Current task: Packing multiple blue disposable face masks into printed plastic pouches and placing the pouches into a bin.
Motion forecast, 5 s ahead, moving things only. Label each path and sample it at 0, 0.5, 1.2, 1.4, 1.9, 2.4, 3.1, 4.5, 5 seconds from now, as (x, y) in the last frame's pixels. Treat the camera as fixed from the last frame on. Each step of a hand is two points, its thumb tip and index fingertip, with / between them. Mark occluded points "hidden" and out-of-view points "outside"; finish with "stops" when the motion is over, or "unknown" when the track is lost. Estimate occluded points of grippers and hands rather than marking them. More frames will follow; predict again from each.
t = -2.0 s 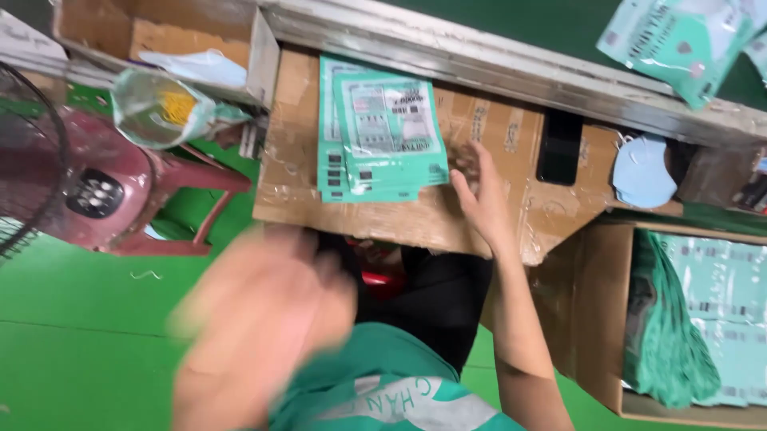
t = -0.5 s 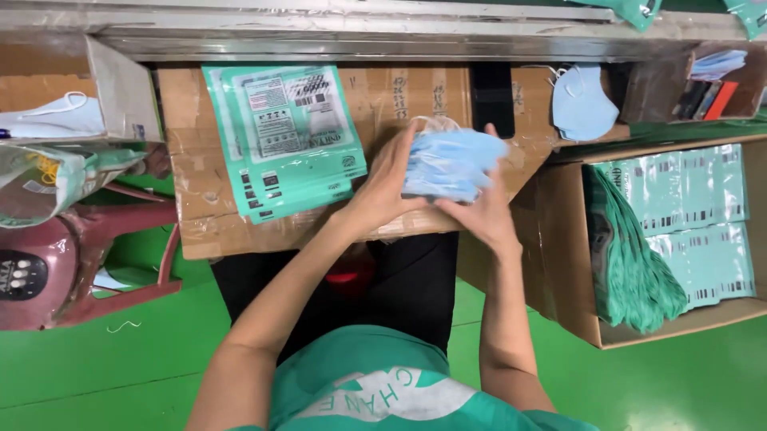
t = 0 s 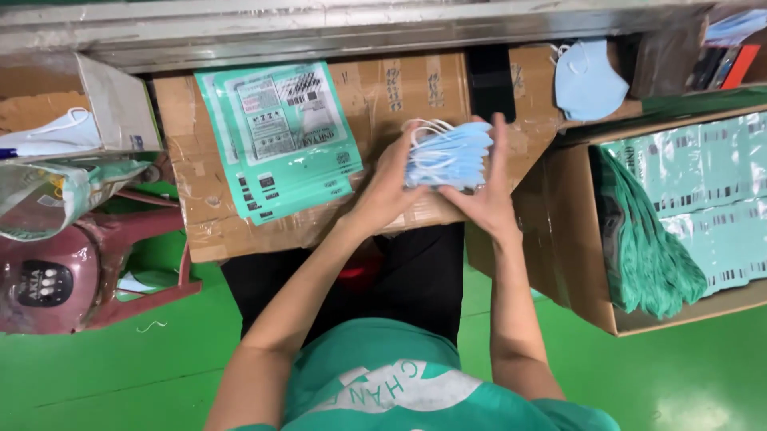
stack of blue face masks: (448, 156) (443, 169) (402, 149) (343, 162) (340, 189) (353, 191) (345, 121) hidden hidden
green printed plastic pouch: (291, 123) (291, 123) (291, 123) (268, 117) (264, 126) (281, 114) (316, 124) (317, 237) (360, 247)
left hand: (426, 184)/(411, 129) (430, 192)/(406, 129) (299, 166)/(304, 152) (301, 153)/(303, 142) (291, 159)/(282, 153) (322, 178)/(311, 161) (380, 220)/(379, 204) (312, 231)/(303, 227) (335, 234)/(335, 226)
right hand: (439, 188)/(501, 117) (431, 185)/(470, 131) (433, 139)/(430, 114) (369, 140)/(361, 127) (343, 168)/(352, 157) (360, 161)/(371, 131) (395, 169)/(387, 170) (381, 213)/(385, 204) (360, 232)/(363, 221)

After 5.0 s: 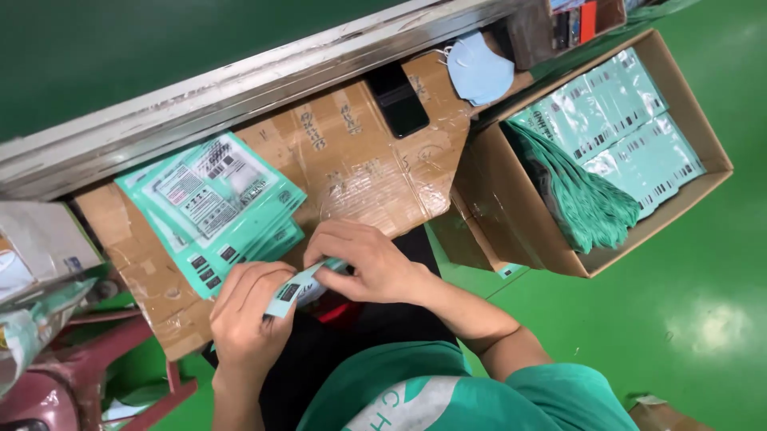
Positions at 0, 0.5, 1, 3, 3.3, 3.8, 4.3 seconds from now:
green printed plastic pouch: (306, 287) (205, 280) (375, 29) outside stops
stack of blue face masks: hidden hidden hidden hidden (33, 67) (33, 67) outside
left hand: (295, 283)/(290, 275) (185, 291)/(182, 288) (175, 266)/(149, 247) (249, 247)/(203, 221) (237, 245)/(188, 219) (111, 111)/outside (93, 43)/outside
right hand: (317, 272)/(315, 262) (340, 228)/(334, 216) (362, 107)/(351, 87) (305, 187)/(278, 182) (322, 181)/(289, 177) (326, 177)/(294, 172) (320, 178)/(301, 168)

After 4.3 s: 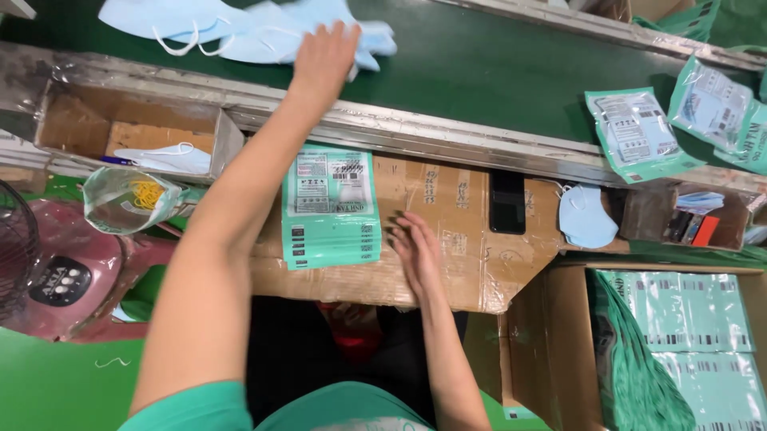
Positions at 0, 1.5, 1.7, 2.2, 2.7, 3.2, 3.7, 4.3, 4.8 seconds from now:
stack of blue face masks: (270, 32) (464, 265) (470, 259) (468, 249) (444, 227) (363, 234) (377, 234) (406, 263) (413, 244)
green printed plastic pouch: (331, 198) (331, 198) (331, 198) (331, 198) (331, 198) (331, 198) (333, 192) (389, 188) (392, 192)
left hand: (341, 59)/(351, 29) (448, 289)/(450, 215) (452, 284)/(445, 209) (440, 271)/(427, 217) (329, 221)/(337, 211) (347, 222)/(347, 213) (344, 229)/(346, 226) (383, 259)/(382, 249) (390, 245)/(384, 229)
right hand: (420, 227)/(408, 211) (447, 286)/(491, 238) (449, 269)/(500, 228) (462, 270)/(468, 250) (463, 229)/(471, 215) (384, 221)/(379, 203) (395, 225)/(414, 204) (420, 244)/(426, 233) (436, 249)/(448, 235)

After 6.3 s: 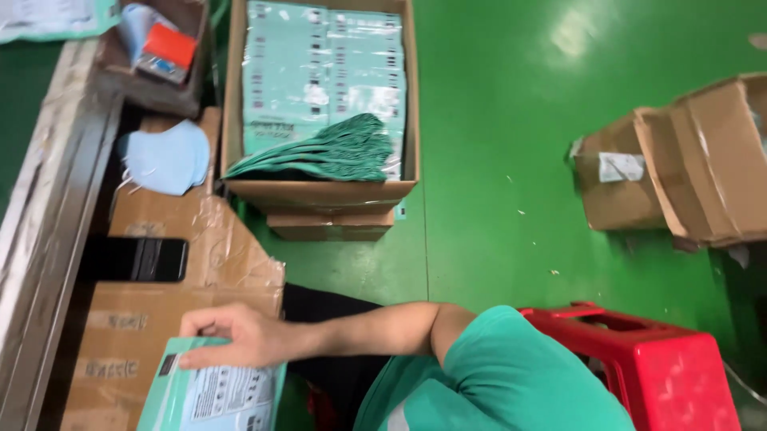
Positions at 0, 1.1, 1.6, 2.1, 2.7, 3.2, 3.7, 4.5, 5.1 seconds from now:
green printed plastic pouch: (218, 389) outside outside outside outside outside outside hidden hidden
stack of blue face masks: hidden hidden hidden hidden hidden hidden outside (162, 353) (188, 337)
left hand: (157, 418)/(158, 394) (171, 420)/(143, 402) (186, 406)/outside outside outside outside outside (213, 358)/(98, 386) (233, 338)/(145, 353)
right hand: (193, 366)/(194, 365) outside outside outside (65, 377)/(43, 374) (151, 422)/(132, 400) (150, 373)/(136, 382) (199, 343)/(137, 308) (201, 361)/(142, 301)

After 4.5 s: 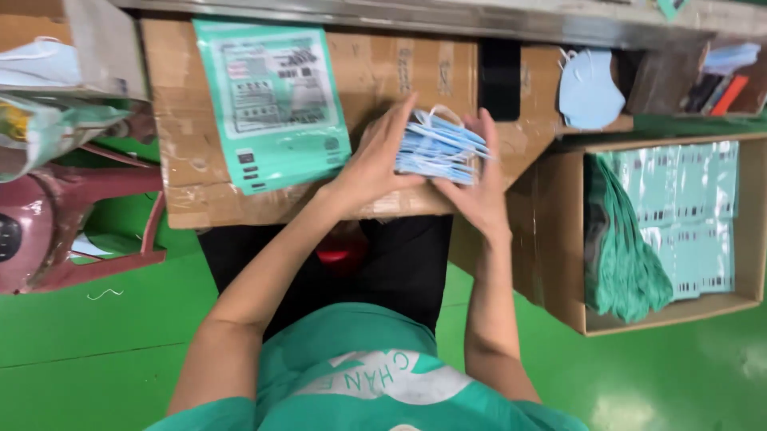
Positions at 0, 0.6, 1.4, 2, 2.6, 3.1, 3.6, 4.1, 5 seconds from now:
stack of blue face masks: (439, 148) (441, 161) (423, 143) (419, 162) (407, 148) (433, 147) (429, 156) (424, 140) (365, 165)
green printed plastic pouch: (273, 98) (273, 98) (273, 98) (273, 98) (273, 98) (273, 98) (273, 98) (273, 98) (295, 75)
left hand: (429, 191)/(425, 107) (431, 196)/(425, 124) (418, 188)/(406, 147) (401, 157)/(395, 154) (361, 139)/(364, 149) (394, 169)/(403, 129) (413, 180)/(398, 120) (282, 150)/(288, 136) (326, 146)/(322, 136)
right hand: (441, 176)/(482, 122) (424, 180)/(483, 122) (455, 156)/(453, 164) (470, 167)/(463, 161) (512, 171)/(501, 151) (479, 160)/(485, 138) (428, 181)/(449, 148) (449, 135)/(446, 118) (370, 145)/(386, 137)

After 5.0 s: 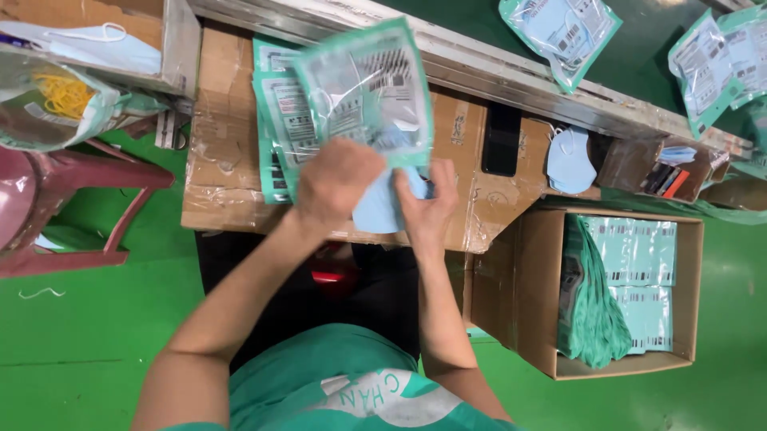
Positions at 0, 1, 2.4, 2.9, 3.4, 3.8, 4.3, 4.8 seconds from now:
stack of blue face masks: (389, 192) (417, 126) hidden hidden hidden hidden hidden hidden
green printed plastic pouch: (366, 102) (396, 125) (410, 227) (409, 222) (408, 176) (601, 35) stops
stack of blue face masks: hidden hidden outside outside outside outside (495, 185) (459, 190)
left hand: (374, 167)/(376, 158) (402, 202)/(401, 188) (373, 197)/(379, 187) (394, 215)/(401, 205) (359, 129)/(359, 114) outside (501, 205)/(519, 199) (434, 214)/(444, 152)
right hand: (397, 175)/(413, 170) (422, 183)/(414, 176) (426, 212)/(437, 208) (413, 225)/(423, 212) (421, 207)/(441, 164) (517, 116)/(513, 86) (493, 180)/(512, 151) (441, 211)/(492, 164)

